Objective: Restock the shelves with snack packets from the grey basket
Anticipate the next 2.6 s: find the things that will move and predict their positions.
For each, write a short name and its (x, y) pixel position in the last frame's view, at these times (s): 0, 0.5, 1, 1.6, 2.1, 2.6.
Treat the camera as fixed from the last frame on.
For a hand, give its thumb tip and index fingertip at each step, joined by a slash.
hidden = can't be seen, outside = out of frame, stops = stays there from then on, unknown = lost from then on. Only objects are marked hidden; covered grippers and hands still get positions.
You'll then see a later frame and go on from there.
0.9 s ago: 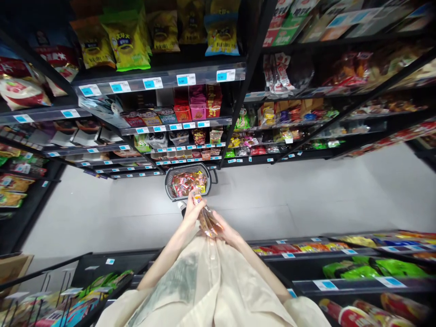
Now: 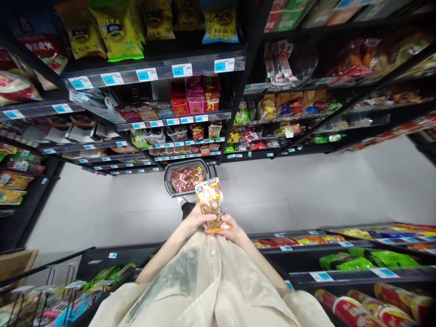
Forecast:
bunch of orange-edged snack packets: (211, 205) (200, 207) (217, 215) (219, 211) (215, 214) (223, 212)
left hand: (217, 218)/(215, 210) (207, 218)/(207, 204) (218, 230)/(225, 206) (210, 208)/(212, 194) (210, 216)/(201, 200) (217, 212)/(211, 207)
right hand: (218, 218)/(208, 219) (216, 205)/(213, 204) (224, 214)/(221, 204) (224, 210)/(221, 204) (222, 216)/(220, 202) (225, 218)/(220, 204)

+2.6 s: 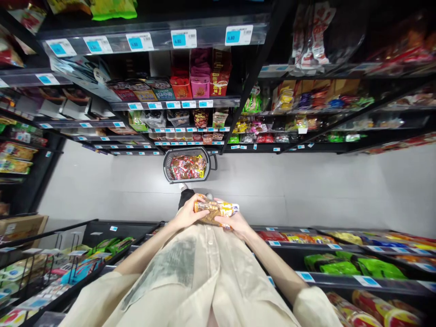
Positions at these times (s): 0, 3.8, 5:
bunch of orange-edged snack packets: (215, 212) (242, 150) (222, 161)
orange snack display box: hidden (222, 169) (204, 183)
left hand: (208, 211)/(204, 204) (215, 180)/(219, 174) (190, 193)/(198, 186)
right hand: (215, 220)/(213, 202) (251, 153)/(242, 152) (231, 169)/(218, 162)

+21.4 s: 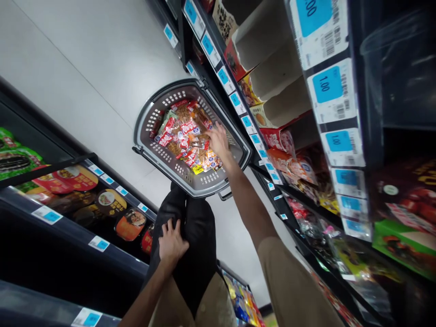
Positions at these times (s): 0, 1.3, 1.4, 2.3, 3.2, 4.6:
left hand: (180, 240)/(179, 221) (159, 271)/(163, 253) (141, 283)/(153, 262) unknown

